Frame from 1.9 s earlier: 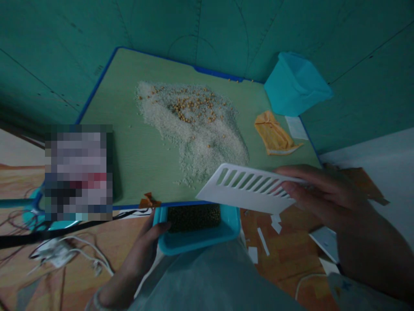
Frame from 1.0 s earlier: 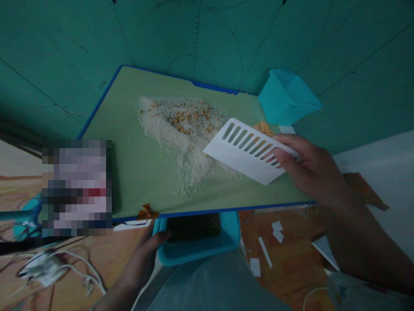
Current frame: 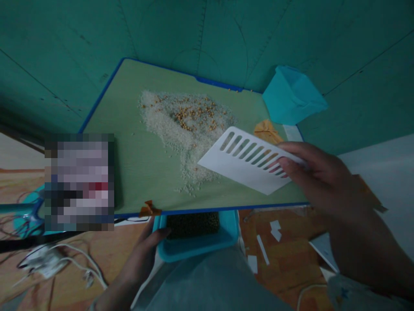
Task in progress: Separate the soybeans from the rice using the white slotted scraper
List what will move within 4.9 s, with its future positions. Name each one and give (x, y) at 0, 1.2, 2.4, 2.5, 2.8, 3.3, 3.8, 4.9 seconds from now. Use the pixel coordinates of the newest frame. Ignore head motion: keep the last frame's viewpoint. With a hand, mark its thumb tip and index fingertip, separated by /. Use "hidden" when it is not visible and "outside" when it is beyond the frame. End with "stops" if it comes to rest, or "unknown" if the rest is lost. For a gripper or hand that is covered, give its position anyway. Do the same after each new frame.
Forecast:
white slotted scraper: (249, 160) (229, 190) (205, 175) (212, 169) (236, 154) (272, 132) (231, 183) (242, 146)
teal plastic tub with beans: (197, 233) (193, 234) (188, 232) (188, 230) (192, 228) (190, 229) (193, 228) hidden
left hand: (168, 226)/(171, 207) (165, 226)/(168, 211) (156, 221)/(161, 209) (157, 219)/(161, 207) (160, 218)/(165, 208) stops
right hand: (280, 162)/(269, 151) (260, 190)/(241, 182) (229, 166)/(221, 159) (236, 159)/(229, 152) (258, 145)/(252, 140) (301, 143)/(300, 141) (260, 207)/(246, 200) (261, 162)/(254, 150)

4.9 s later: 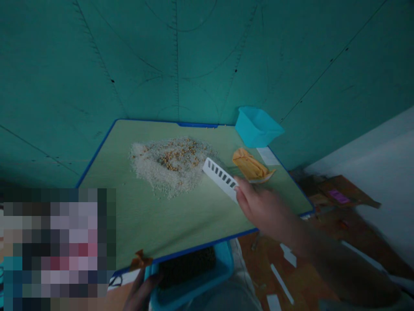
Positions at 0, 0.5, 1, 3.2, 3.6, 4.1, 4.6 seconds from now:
white slotted scraper: (222, 180) (234, 173) (203, 155) (190, 192) (187, 210) (194, 214) (188, 230)
right hand: (239, 191)/(233, 181) (245, 172)/(242, 167) (223, 154)/(216, 151) (209, 186)/(199, 185) (210, 201)/(198, 200) (221, 207)/(208, 205) (218, 220)/(207, 221)

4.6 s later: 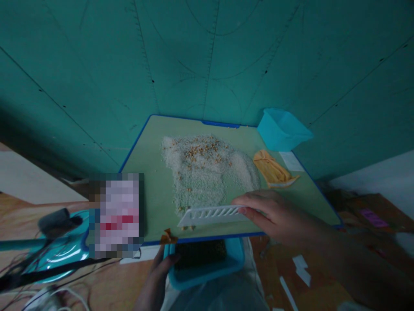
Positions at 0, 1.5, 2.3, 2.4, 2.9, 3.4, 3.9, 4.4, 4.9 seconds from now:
white slotted scraper: (213, 215) (207, 200) (203, 221) (204, 224) (205, 225) (206, 227) (207, 227) (209, 229) (210, 229)
right hand: (242, 210)/(230, 210) (232, 200)/(221, 196) (233, 217)/(221, 217) (234, 219)/(224, 220) (237, 221)/(226, 224) (236, 222)/(225, 224) (240, 223)/(227, 226) (243, 225)/(232, 230) (245, 227)/(234, 232)

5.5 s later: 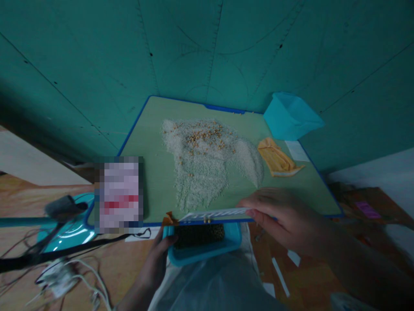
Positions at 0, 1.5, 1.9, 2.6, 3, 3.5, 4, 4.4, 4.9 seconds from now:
white slotted scraper: (215, 213) (223, 214) (231, 197) (208, 204) (220, 197) (246, 182) (250, 177) (229, 181) (237, 170)
right hand: (251, 213)/(239, 217) (253, 212)/(239, 209) (255, 194)/(245, 192) (226, 202)/(226, 205) (238, 193)/(237, 192) (263, 179)/(262, 178) (268, 173)/(267, 175) (245, 175)/(244, 176) (259, 170)/(256, 170)

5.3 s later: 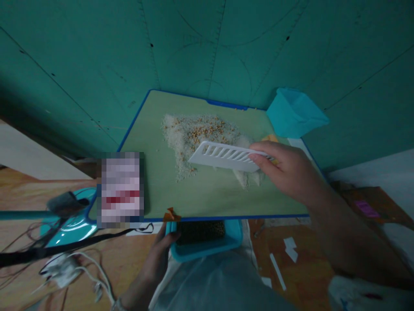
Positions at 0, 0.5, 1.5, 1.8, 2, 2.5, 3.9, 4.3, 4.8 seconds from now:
white slotted scraper: (228, 156) (226, 166) (225, 186) (225, 196) (228, 210) (242, 195) (244, 173) (255, 171) (264, 170)
right hand: (253, 157)/(243, 152) (248, 163)/(239, 160) (254, 186)/(243, 181) (258, 197)/(247, 193) (262, 210)/(252, 209) (265, 197)/(261, 197) (257, 168)/(257, 168) (268, 167)/(268, 168) (278, 164)/(277, 166)

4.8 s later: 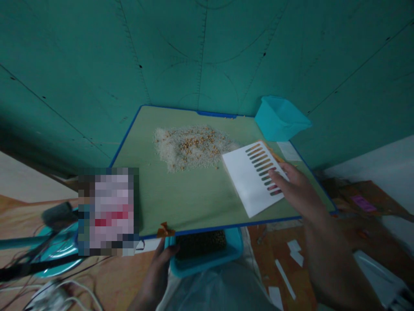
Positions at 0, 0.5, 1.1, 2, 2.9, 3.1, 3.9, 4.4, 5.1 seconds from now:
white slotted scraper: (256, 177) (248, 188) (195, 150) (188, 161) (193, 184) (195, 193) (245, 187) (239, 209) (202, 191)
teal plastic tub with beans: (204, 250) (203, 250) (204, 252) (201, 251) (202, 251) (203, 251) (216, 250) (222, 250) (180, 256)
left hand: (176, 242)/(178, 229) (175, 243)/(178, 229) (174, 247)/(176, 230) (171, 246)/(173, 227) (174, 246)/(177, 230) (174, 245)/(177, 229) (185, 245)/(189, 229) (190, 242)/(192, 229) (152, 255)/(154, 239)
right hand: (267, 170)/(267, 171) (259, 177)/(258, 178) (212, 150)/(210, 151) (204, 158)/(201, 156) (214, 182)/(213, 181) (218, 191)/(217, 191) (260, 179)/(256, 183) (254, 195)/(252, 201) (216, 177)/(217, 182)

